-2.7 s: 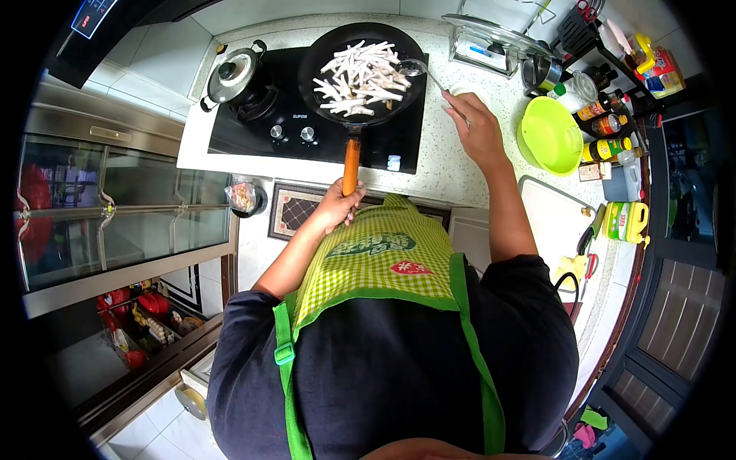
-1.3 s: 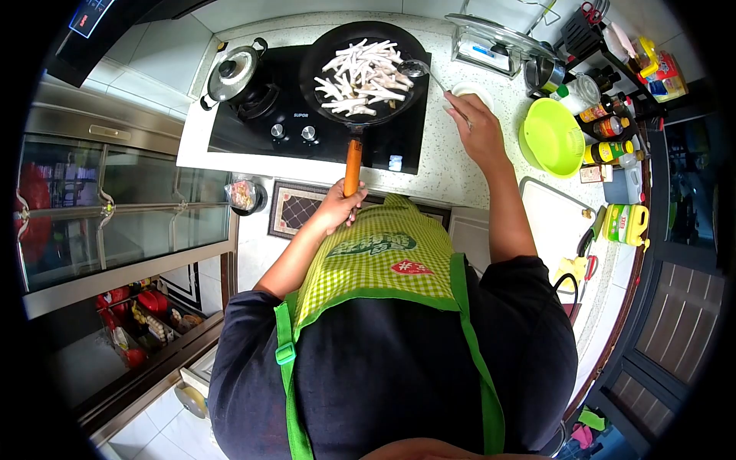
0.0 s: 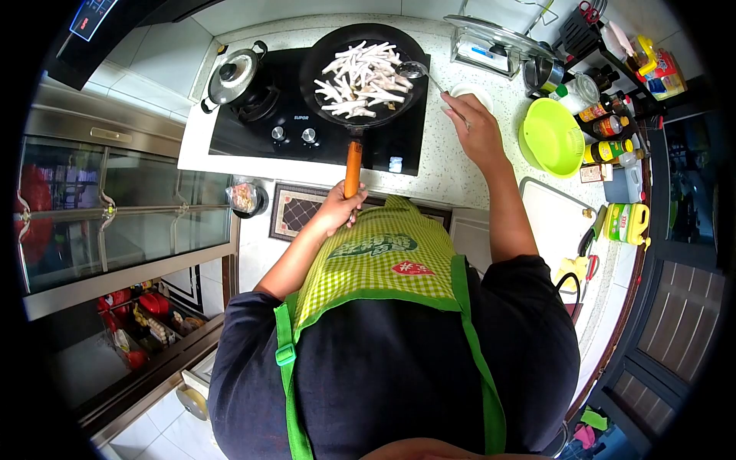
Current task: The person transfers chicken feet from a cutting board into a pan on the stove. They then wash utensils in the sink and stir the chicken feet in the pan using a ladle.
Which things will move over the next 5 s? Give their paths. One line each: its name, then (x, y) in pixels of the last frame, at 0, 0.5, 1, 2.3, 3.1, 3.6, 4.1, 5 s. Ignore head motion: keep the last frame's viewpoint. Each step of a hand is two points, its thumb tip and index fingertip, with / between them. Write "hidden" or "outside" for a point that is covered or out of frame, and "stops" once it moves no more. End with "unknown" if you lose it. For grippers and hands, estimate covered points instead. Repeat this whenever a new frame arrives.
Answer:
metal ladle: (430, 76) (362, 105) (374, 83) (428, 81) stops
right hand: (450, 113)/(447, 98) (385, 132)/(380, 118) (394, 106)/(389, 93) (448, 118)/(446, 104) stops

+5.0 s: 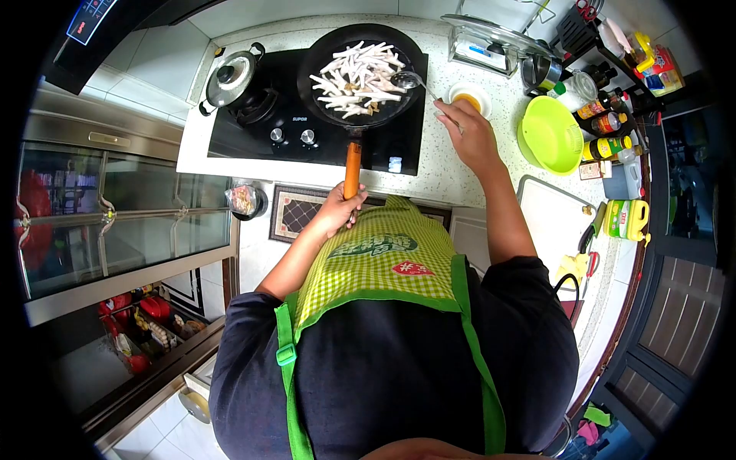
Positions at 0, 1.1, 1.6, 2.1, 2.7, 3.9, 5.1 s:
metal ladle: (424, 85) (424, 86) (424, 86) (424, 85) (424, 85) (402, 88) (403, 116)
right hand: (443, 119)/(440, 104) (443, 120)/(442, 107) (443, 120)/(441, 107) (443, 120)/(440, 105) (442, 118)/(439, 103) (418, 120)/(414, 105) (437, 156)/(419, 138)

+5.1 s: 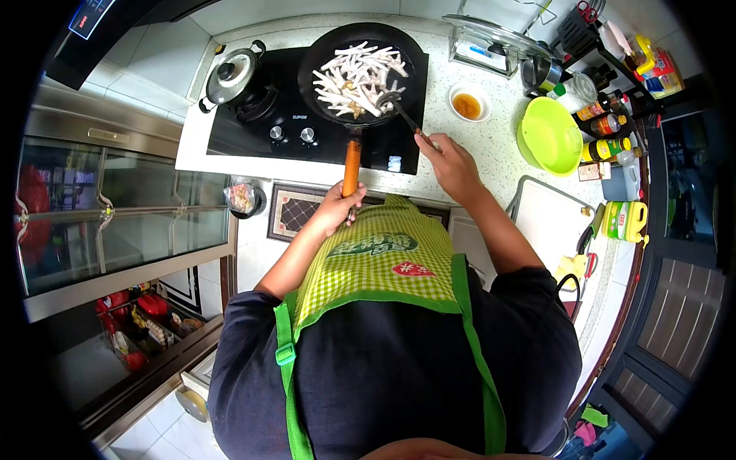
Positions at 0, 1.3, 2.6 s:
right hand: (437, 155)/(419, 138) (423, 149)/(419, 130) (419, 159)/(420, 131)

